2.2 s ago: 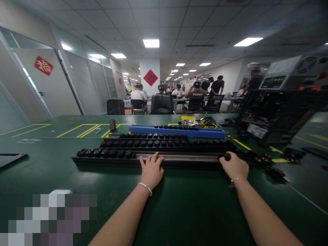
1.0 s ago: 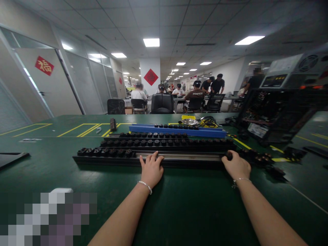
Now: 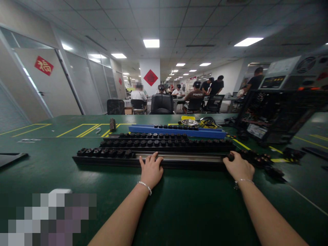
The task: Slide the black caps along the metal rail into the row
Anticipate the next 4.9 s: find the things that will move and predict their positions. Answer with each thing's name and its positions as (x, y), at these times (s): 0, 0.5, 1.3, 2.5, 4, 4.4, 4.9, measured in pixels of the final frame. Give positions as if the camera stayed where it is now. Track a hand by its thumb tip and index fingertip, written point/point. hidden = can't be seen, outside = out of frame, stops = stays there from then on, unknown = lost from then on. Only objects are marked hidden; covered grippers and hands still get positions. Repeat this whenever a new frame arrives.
black round cap: (231, 156) (232, 156) (234, 157) (238, 158) (244, 158) (246, 158) (248, 159)
right hand: (226, 157)/(231, 153) (228, 157)/(231, 153) (229, 157)/(235, 153) (231, 158)/(238, 153) (237, 158)/(242, 155) (238, 157)/(244, 155) (240, 158)/(245, 155)

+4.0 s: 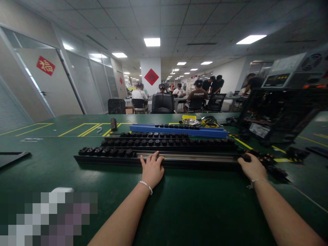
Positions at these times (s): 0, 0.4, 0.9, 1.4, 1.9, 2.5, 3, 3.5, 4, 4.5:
black round cap: (247, 158) (248, 158) (251, 159) (253, 159) (256, 160) (258, 160) (260, 161) (261, 160) (262, 161) (282, 167)
right hand: (239, 157)/(244, 155) (240, 157)/(246, 155) (242, 157)/(247, 155) (244, 157)/(250, 157) (245, 158)/(253, 158) (247, 158)/(255, 159) (250, 159)/(255, 158) (251, 158)/(257, 157) (253, 158)/(259, 158) (270, 166)/(280, 168)

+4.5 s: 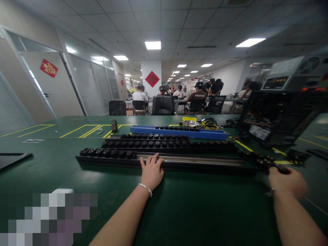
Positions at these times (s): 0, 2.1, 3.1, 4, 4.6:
black round cap: (283, 169) (293, 156) (305, 184) stops
left hand: (161, 169)/(164, 161) (144, 157)/(137, 150) (141, 158)/(135, 153) (141, 158)/(137, 154) unknown
right hand: (271, 168)/(281, 170) (278, 165)/(286, 153) (222, 161)/(216, 155) (221, 160)/(217, 155) (202, 164)/(203, 159)

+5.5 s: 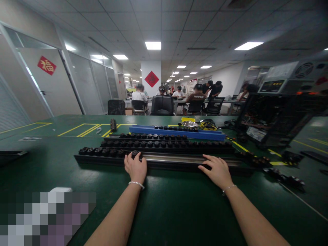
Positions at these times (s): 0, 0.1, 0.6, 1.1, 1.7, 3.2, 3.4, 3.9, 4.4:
black round cap: (135, 154) (136, 154) (138, 155) (139, 155) (140, 155) (143, 155) (143, 155) stops
left hand: (142, 158)/(140, 154) (142, 159)/(141, 154) (143, 158)/(143, 154) (145, 158)/(144, 154) (145, 158)/(145, 154) (149, 159)/(149, 155) stops

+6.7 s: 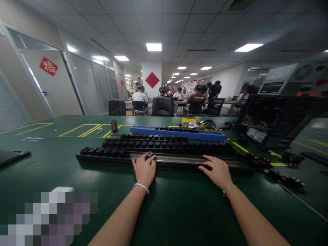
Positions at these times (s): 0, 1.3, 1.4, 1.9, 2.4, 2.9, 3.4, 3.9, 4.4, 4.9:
left hand: (152, 161)/(155, 156) (153, 161)/(156, 157) (154, 161)/(156, 157) (156, 162)/(157, 156) (158, 162)/(158, 156) (158, 163)/(159, 156) stops

